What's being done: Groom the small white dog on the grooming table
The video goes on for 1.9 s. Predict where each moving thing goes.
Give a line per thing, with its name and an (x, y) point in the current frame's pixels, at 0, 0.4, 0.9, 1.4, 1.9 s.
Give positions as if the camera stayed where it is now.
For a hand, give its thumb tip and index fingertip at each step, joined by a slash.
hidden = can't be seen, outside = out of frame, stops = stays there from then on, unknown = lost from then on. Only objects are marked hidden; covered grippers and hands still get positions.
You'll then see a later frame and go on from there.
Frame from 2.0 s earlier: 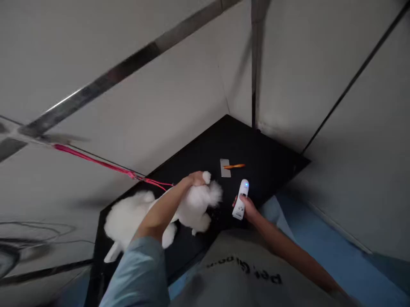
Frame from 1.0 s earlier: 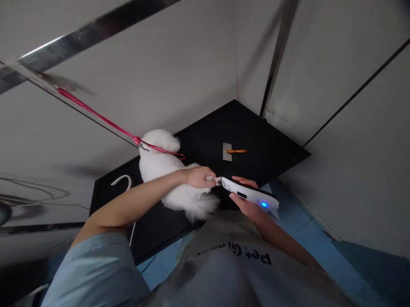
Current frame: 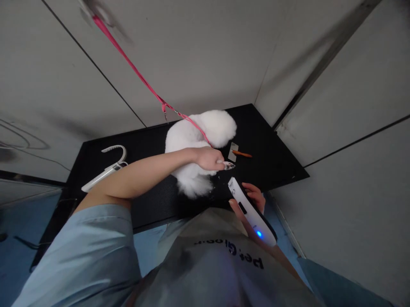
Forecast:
white electric clipper: (251, 212) (240, 204) (241, 205) (229, 190) (237, 204)
small white dog: (194, 147) (191, 149) (191, 145) (197, 140) (207, 140)
left hand: (224, 168)/(215, 171) (221, 173)/(214, 175) (221, 175)/(214, 177) (221, 183)/(218, 184) (220, 166)/(229, 171)
right hand: (232, 200)/(248, 197) (223, 195)/(237, 187) (225, 196)/(238, 189) (218, 199)/(223, 195) (231, 208)/(227, 204)

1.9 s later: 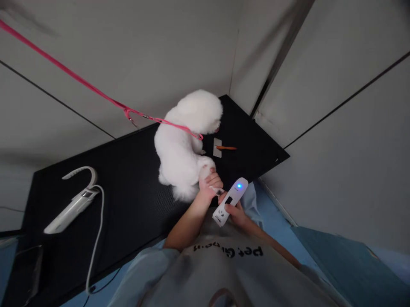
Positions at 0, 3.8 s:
white electric clipper: (230, 202) (253, 155)
white hair dryer with curved hook: (74, 207) (145, 219)
small white dog: (184, 143) (214, 96)
right hand: (225, 206)/(221, 202) (161, 258)/(157, 232)

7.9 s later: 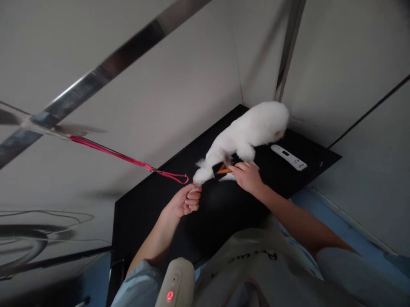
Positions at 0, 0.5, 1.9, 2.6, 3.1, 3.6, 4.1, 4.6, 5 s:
orange-handled slicker brush: (224, 170) (215, 184) (231, 192) (213, 190) (241, 180) (234, 182) (217, 180) (228, 181) (213, 188)
small white dog: (242, 136) (243, 143) (253, 161) (250, 157) (248, 162) (250, 160) (252, 158) (250, 159) (248, 156)
left hand: (198, 187)/(196, 190) (202, 190)/(200, 196) (210, 189)/(207, 190) (206, 191)/(203, 194) (203, 193)/(200, 197) (204, 192)/(201, 196) (207, 186)/(201, 185) (204, 189)/(201, 191) (203, 190)/(199, 193)
right hand: (230, 174)/(225, 171) (236, 184)/(232, 181) (232, 197)/(228, 193) (230, 196)/(226, 191) (241, 189)/(239, 189) (241, 189)/(239, 191) (225, 194)/(221, 195) (230, 187)/(226, 185) (229, 190)/(225, 187)

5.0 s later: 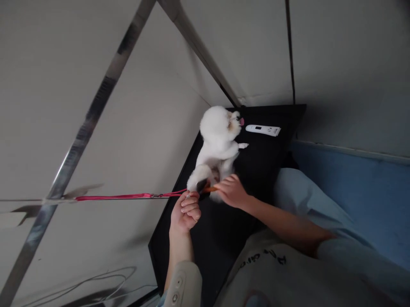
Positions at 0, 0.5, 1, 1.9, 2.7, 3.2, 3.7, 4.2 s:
orange-handled slicker brush: (208, 188) (220, 179) (205, 199) (216, 192) (214, 186) (216, 192) (217, 185) (220, 202)
small white dog: (215, 147) (221, 155) (222, 154) (225, 159) (221, 155) (222, 155) (222, 154) (225, 154)
left hand: (191, 192)/(188, 196) (193, 205)/(190, 209) (195, 205)/(194, 211) (198, 221)/(199, 231) (188, 203)/(186, 207) (195, 205)/(194, 209) (202, 208)/(203, 215) (216, 211)/(219, 219)
right hand: (221, 182)/(218, 182) (224, 178)/(221, 181) (219, 183)/(220, 184) (225, 180)/(225, 181) (219, 194)/(219, 196) (219, 192)/(221, 193) (223, 185)/(223, 184) (218, 183)/(222, 183)

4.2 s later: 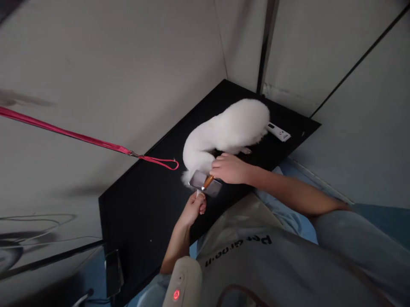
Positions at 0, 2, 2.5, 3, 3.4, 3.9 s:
orange-handled slicker brush: (206, 183) (222, 189) (222, 189) (229, 165) stops
white hair dryer with curved hook: (183, 284) hidden hidden (115, 249) stops
small white dog: (222, 136) (144, 135) (144, 135) (144, 135) (145, 139) (144, 135)

